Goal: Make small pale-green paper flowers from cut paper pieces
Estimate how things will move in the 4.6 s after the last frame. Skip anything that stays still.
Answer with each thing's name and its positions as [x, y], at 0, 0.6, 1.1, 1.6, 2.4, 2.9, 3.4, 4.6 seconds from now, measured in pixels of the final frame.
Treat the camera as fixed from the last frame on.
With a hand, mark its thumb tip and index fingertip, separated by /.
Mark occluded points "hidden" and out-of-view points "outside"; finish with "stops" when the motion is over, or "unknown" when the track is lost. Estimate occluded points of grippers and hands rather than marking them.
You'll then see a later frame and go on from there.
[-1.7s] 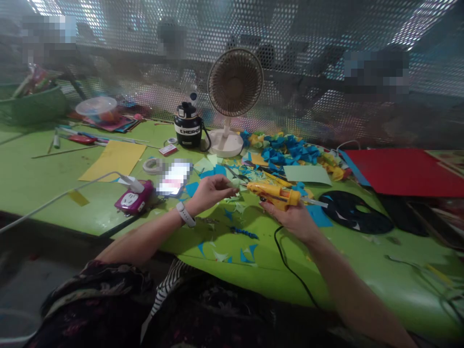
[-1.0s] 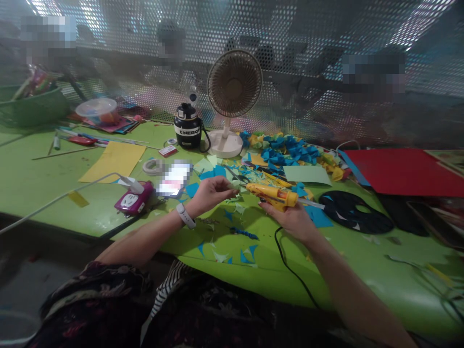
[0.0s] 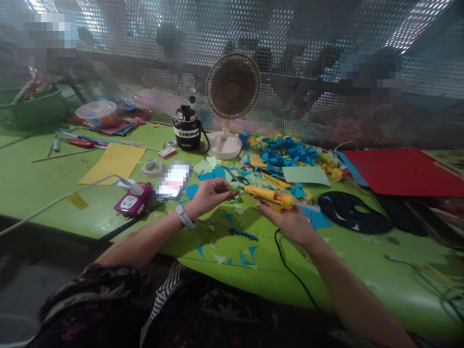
yellow hot glue gun: [273, 197] [298, 191] [384, 205] [344, 228] stops
small pale-green paper flower: [236, 188] [235, 187] [237, 188] [236, 188] [247, 197] [262, 196] [258, 198] [256, 199]
left hand: [238, 194]/[229, 194] [237, 194]/[229, 194] [237, 192]/[228, 192] [237, 193]/[229, 191] [241, 201]/[237, 200] [240, 227]/[239, 218] [238, 224]/[239, 215] [236, 221]/[236, 222]
right hand: [257, 204]/[257, 199] [275, 197]/[275, 190] [362, 210]/[369, 204] [341, 221]/[351, 220] [252, 201]/[254, 203] [267, 197]/[267, 202] [262, 201]/[263, 205] [261, 201]/[261, 206]

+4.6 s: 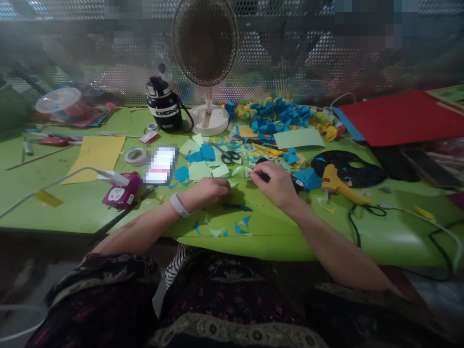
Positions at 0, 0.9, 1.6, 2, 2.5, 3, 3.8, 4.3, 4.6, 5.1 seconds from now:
small pale-green paper flower: [247, 171] [237, 176] [235, 178] [234, 178] [234, 179] [234, 178] [237, 169] stops
left hand: [229, 196]/[231, 197] [234, 181]/[237, 183] [232, 182]/[236, 185] [232, 182]/[236, 185] [234, 183]/[237, 186] [233, 183]/[236, 185] [231, 179]/[230, 168] [230, 178]/[233, 175] stops
right hand: [252, 172]/[253, 177] [244, 182]/[242, 185] [242, 183]/[241, 185] [242, 184]/[240, 185] [241, 185]/[239, 186] [241, 184]/[240, 186] [251, 173]/[248, 174] [249, 174]/[248, 176] stops

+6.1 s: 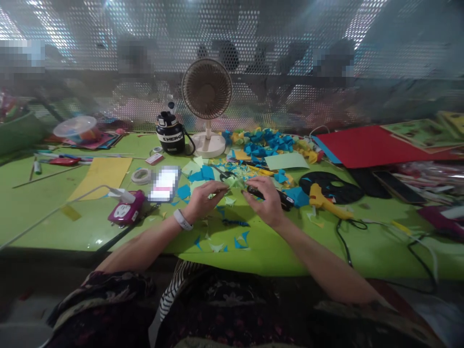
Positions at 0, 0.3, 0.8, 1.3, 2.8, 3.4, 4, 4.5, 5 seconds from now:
small pale-green paper flower: [239, 186] [241, 185] [253, 167] [241, 152] stops
left hand: [225, 192]/[228, 189] [224, 190]/[230, 187] [223, 189]/[228, 183] [224, 193]/[231, 189] [236, 222]/[246, 221] [237, 227]/[247, 227] stops
right hand: [246, 191]/[245, 187] [249, 189]/[243, 188] [261, 171]/[257, 171] [250, 154]/[247, 156] [229, 185]/[226, 188] [222, 187]/[235, 197] [220, 181]/[219, 183] [221, 177]/[220, 178] [221, 177]/[222, 179]

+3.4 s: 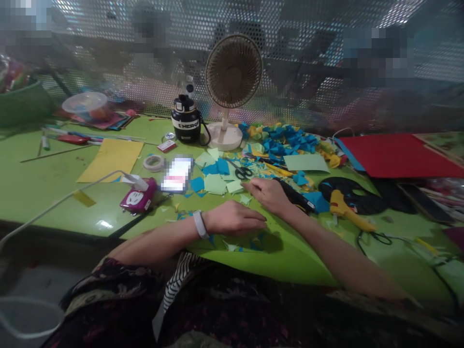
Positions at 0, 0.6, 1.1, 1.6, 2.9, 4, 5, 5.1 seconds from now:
left hand: [255, 229]/[265, 229] [255, 229]/[264, 230] [256, 229]/[265, 231] [255, 228]/[263, 228] [256, 195]/[254, 192] [256, 194]/[254, 194] [255, 191]/[250, 193] [255, 190]/[250, 193]
right hand: [241, 184]/[252, 196] [235, 176]/[232, 178] [236, 172]/[235, 172] [235, 172]/[236, 174] [260, 195]/[260, 190] [258, 196]/[258, 197] [257, 193]/[263, 203] [258, 193]/[263, 203]

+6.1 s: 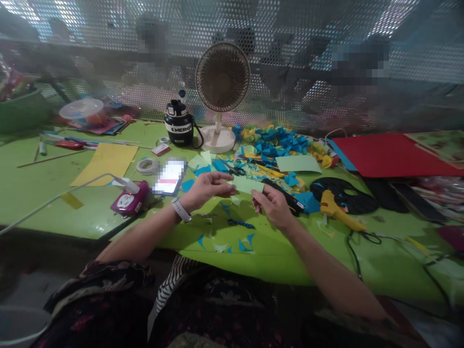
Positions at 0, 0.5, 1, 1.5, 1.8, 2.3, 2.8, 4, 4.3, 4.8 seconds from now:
pale-green paper strip: [248, 186] [244, 193] [244, 186] [246, 186] [238, 191] [238, 198] [239, 196] [245, 195] [247, 197] [242, 201]
left hand: [235, 186]/[231, 180] [243, 196]/[234, 201] [237, 190]/[226, 195] [232, 174]/[230, 183] [237, 185]/[234, 190] [237, 182]/[231, 191] [243, 196]/[235, 199] [245, 197]/[242, 204] [245, 198]/[238, 206] [247, 207]/[239, 213]
right hand: [250, 191]/[254, 198] [242, 202]/[245, 204] [258, 190]/[259, 196] [251, 190]/[257, 199] [239, 200]/[243, 209] [246, 207]/[234, 207] [246, 203]/[239, 203] [247, 196]/[249, 202] [255, 190]/[255, 200] [245, 198]/[252, 209]

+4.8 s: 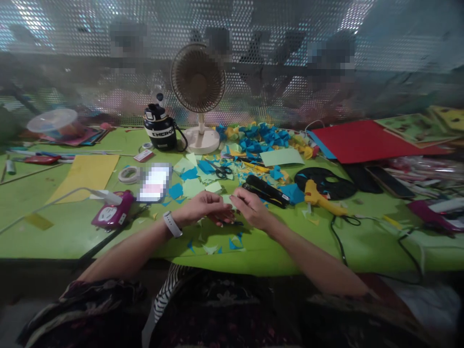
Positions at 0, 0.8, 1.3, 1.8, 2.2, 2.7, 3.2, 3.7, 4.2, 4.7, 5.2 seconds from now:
pale-green paper strip: [228, 200] [227, 198] [226, 194] [228, 194] [227, 191] [206, 169] [206, 166] [207, 170] [211, 172] [215, 178] [214, 180]
small black-handled scissors: [220, 171] [220, 171] [220, 171] [220, 171] [220, 171] [224, 167] [227, 163] [230, 159] [233, 192] [232, 198] [233, 199]
left hand: [232, 205]/[226, 212] [233, 208]/[225, 212] [227, 201]/[218, 205] [227, 193]/[220, 201] [226, 193]/[221, 199] [207, 165]/[204, 175] [209, 167]/[203, 173] [211, 172]/[208, 177] [215, 176]/[209, 183] [221, 183]/[213, 189] [221, 182]/[214, 190]
right hand: [230, 197]/[238, 206] [228, 195]/[236, 205] [226, 198]/[231, 205] [227, 198]/[231, 205] [227, 197]/[233, 204] [225, 168]/[227, 173] unknown

